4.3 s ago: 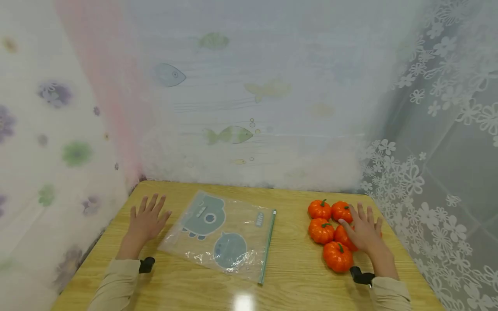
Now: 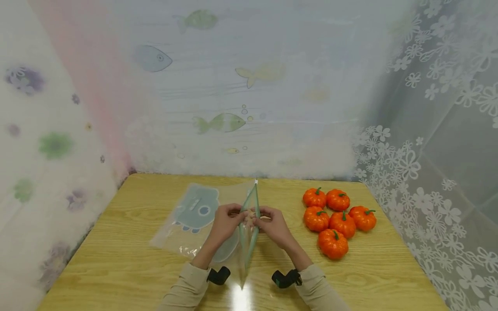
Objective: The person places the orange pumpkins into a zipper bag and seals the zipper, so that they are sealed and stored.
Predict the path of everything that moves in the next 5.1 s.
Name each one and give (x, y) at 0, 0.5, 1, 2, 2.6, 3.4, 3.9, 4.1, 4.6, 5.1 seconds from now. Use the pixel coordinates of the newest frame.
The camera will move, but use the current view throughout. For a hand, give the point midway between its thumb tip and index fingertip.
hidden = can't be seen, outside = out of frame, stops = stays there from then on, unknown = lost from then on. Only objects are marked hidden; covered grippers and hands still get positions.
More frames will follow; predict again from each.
clear zipper bag with blue print: (211, 225) (222, 224) (224, 224) stops
left hand: (247, 212) (228, 205) (212, 204) (234, 203) stops
right hand: (249, 214) (266, 214) (271, 222) (272, 217) (298, 219) (326, 237) (325, 239) stops

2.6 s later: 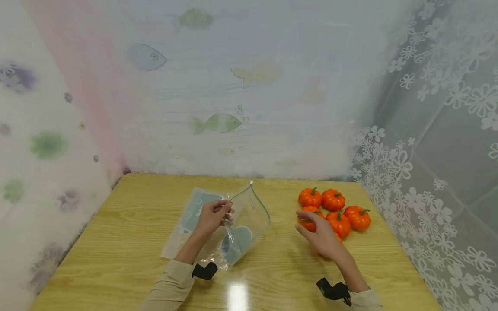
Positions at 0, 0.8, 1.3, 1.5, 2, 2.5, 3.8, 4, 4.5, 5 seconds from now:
orange pumpkin: (330, 243) (327, 242) (322, 241) (322, 242) (320, 242) (319, 244) (295, 250) (290, 249) (277, 247) (269, 229)
right hand: (293, 219) (322, 237) (320, 239) (319, 240) (319, 239) (319, 242) (296, 247) (291, 247) (280, 246) (273, 230)

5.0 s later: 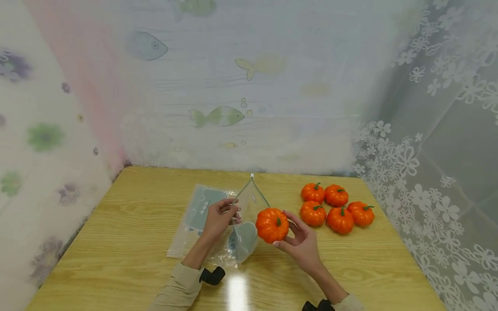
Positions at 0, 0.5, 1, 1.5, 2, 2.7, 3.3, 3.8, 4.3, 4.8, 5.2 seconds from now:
orange pumpkin: (272, 225) (264, 213) (258, 215) (265, 214) (262, 218) (258, 220) (251, 223) stops
left hand: (237, 203) (240, 204) (241, 202) (245, 204) (246, 205) (248, 205) (250, 204) (247, 203) (246, 205) stops
right hand: (276, 227) (266, 216) (261, 215) (264, 213) (260, 217) (257, 218) (253, 221) (262, 215) (279, 217) (308, 214) (318, 212)

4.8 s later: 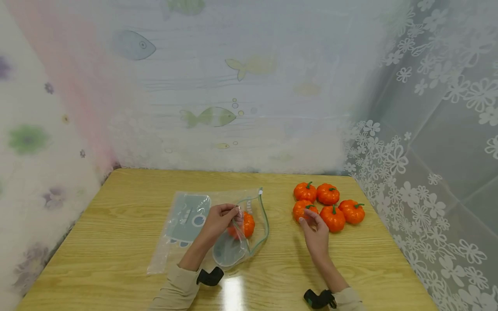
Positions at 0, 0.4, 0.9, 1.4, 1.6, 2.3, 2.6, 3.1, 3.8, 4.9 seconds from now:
orange pumpkin: (305, 213) (305, 213) (305, 212) (306, 210) (306, 210) (306, 212) (301, 216) (289, 217) (279, 224) (269, 229)
right hand: (300, 213) (310, 211) (305, 209) (305, 208) (305, 208) (304, 210) (298, 213) (287, 216) (280, 224) (270, 228)

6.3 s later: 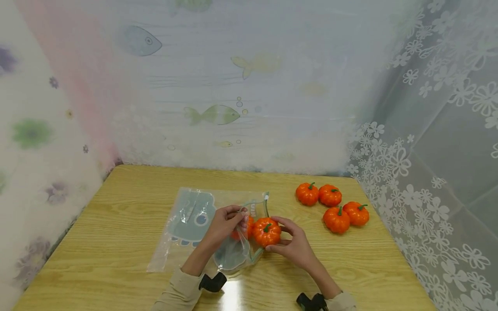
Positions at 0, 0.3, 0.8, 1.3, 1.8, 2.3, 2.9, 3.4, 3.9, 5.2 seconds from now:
orange pumpkin: (267, 232) (262, 231) (259, 229) (257, 228) (253, 229) (251, 233) (248, 236) (243, 235) (240, 235) (238, 236)
right hand: (266, 232) (262, 230) (258, 228) (255, 227) (251, 229) (251, 231) (247, 233) (245, 230) (243, 231) (310, 211)

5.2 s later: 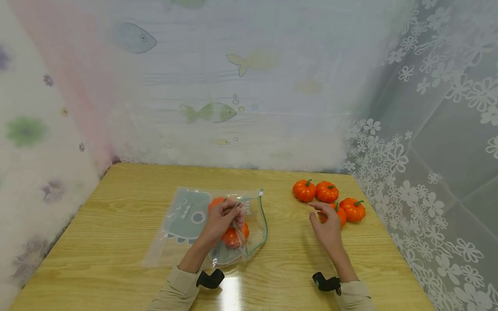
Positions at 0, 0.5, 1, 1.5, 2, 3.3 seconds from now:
orange pumpkin: (333, 216) (334, 215) (334, 216) (332, 216) (332, 216) (319, 229)
right hand: (307, 208) (331, 211) (335, 214) (334, 214) (334, 215) (319, 227)

